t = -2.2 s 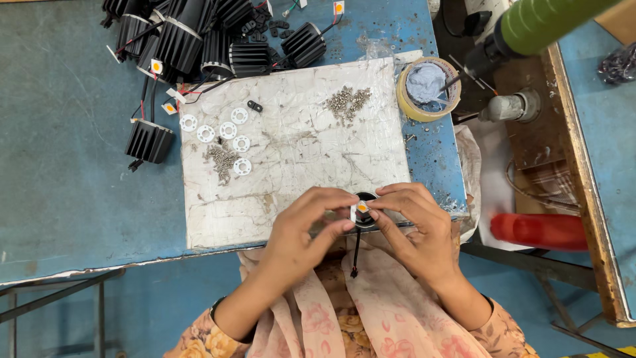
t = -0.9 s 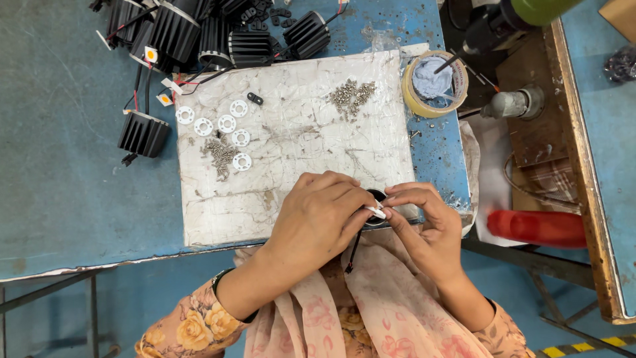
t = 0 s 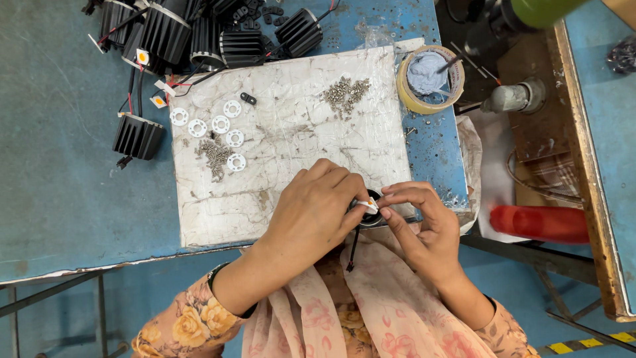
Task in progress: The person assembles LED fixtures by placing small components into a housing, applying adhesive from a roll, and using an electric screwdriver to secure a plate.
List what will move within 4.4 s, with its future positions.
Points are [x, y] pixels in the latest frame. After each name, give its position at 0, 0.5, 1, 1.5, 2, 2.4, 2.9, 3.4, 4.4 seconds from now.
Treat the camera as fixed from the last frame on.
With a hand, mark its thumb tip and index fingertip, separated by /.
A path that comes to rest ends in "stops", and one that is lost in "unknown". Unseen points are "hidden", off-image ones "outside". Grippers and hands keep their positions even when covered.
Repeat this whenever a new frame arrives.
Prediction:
white round plastic holder plate: [367, 206] [375, 210] [384, 210] [381, 216] [377, 218] [380, 217] [376, 220] [369, 224] [369, 224]
square white LED chip with yellow center: [373, 204] [375, 208] [378, 212] [381, 216] [377, 219] [380, 218] hidden hidden hidden
left hand: [364, 208]/[359, 198] [374, 218]/[373, 195] [372, 218]/[374, 187] [364, 219]/[365, 204] [369, 226]/[370, 208] [372, 226]/[372, 214] [367, 222]/[368, 214] [361, 225]/[362, 217] [359, 225]/[357, 223]
right hand: [385, 212]/[388, 198] [383, 214]/[392, 199] [391, 211]/[391, 197] [386, 216]/[388, 206] [381, 215]/[384, 206] [383, 214]/[388, 206] [382, 226]/[387, 210] [375, 232]/[382, 216] [372, 231]/[378, 220]

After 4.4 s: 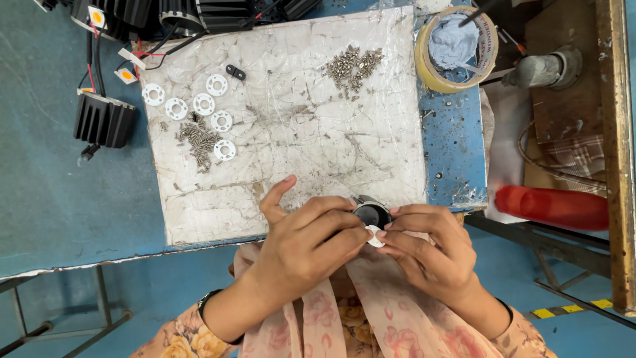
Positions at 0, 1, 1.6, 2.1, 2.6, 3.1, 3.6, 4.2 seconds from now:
thin yellowish paste applicator stick: [469, 68] [469, 68] [469, 68] [481, 52] [480, 35] [495, 33] [487, 40] [501, 16]
right hand: [377, 239]/[385, 231] [376, 242]/[386, 237] [379, 236]/[389, 239] [494, 57]/[501, 45] [493, 30]/[500, 23] [517, 22]/[524, 11] [500, 42]/[494, 37] [540, 15]/[538, 8]

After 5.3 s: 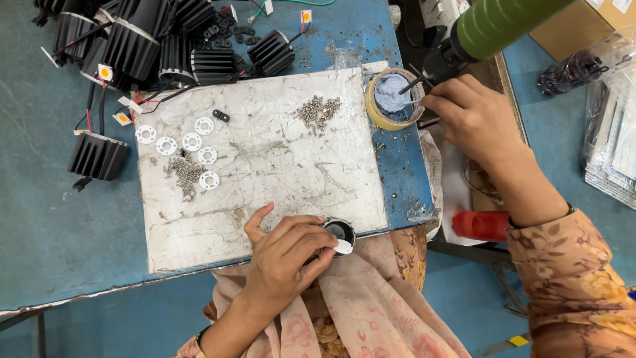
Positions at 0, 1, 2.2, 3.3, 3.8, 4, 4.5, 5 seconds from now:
thin yellowish paste applicator stick: [412, 101] [411, 148] [361, 244] [360, 249] [360, 248] [362, 249] [359, 244] [357, 241]
right hand: [445, 111]/[425, 99] [432, 149]/[423, 143] [386, 245]/[377, 236] [385, 257]/[386, 250] [377, 260]/[383, 258] [384, 259]/[387, 259] [385, 252]/[387, 251] [378, 253]/[382, 251]

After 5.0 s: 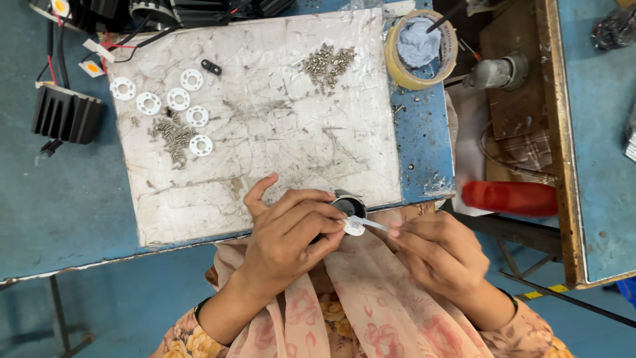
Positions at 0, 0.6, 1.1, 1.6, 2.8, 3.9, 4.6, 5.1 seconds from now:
thin yellowish paste applicator stick: [372, 224] [375, 228] [371, 227] [377, 231] [377, 233] [386, 231] [380, 230] [429, 212]
right hand: [391, 230]/[398, 231] [399, 235]/[405, 230] [393, 233]/[398, 228] [410, 235]/[408, 238] [410, 235]/[412, 236] [420, 233]/[423, 232] [413, 231]/[414, 229] [470, 207]/[473, 210]

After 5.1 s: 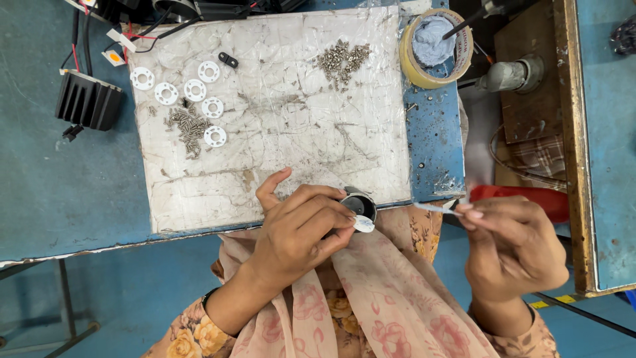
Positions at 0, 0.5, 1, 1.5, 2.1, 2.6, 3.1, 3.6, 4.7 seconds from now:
white round plastic holder plate: [364, 224] [364, 221] [365, 205] [358, 200] [358, 201] [359, 200] [360, 199] [356, 205] [361, 205]
thin yellowish paste applicator stick: [436, 209] [456, 59] [461, 66] stops
left hand: [351, 221]/[341, 228] [351, 226]/[350, 225] [349, 210]/[349, 205] [350, 210]/[348, 202] [355, 208]/[344, 203] [355, 212]/[344, 206] [351, 206]/[345, 202] [348, 211]/[340, 205] [354, 210]/[345, 206]
right hand: [477, 208]/[480, 210] [473, 63]/[481, 51] [374, 217]/[395, 193] [356, 224]/[371, 198] [357, 223]/[370, 198] [357, 224]/[371, 197] [357, 224]/[370, 197] [358, 227]/[370, 198] [368, 215]/[371, 201]

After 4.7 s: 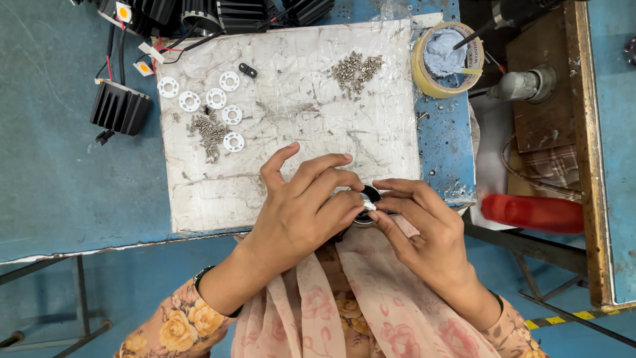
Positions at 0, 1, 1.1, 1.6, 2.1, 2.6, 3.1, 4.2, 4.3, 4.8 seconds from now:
white round plastic holder plate: [368, 203] [369, 201] [369, 202] [371, 203] [370, 205] [372, 211] [370, 212] [371, 216] stops
left hand: [360, 207]/[351, 202] [360, 199]/[351, 195] [361, 198]/[351, 194] [363, 217]/[352, 203] [361, 212]/[351, 206] [360, 219]/[351, 214] [361, 219]/[349, 215] [362, 218]/[348, 219] [361, 223]/[349, 221] [360, 224]/[347, 222]

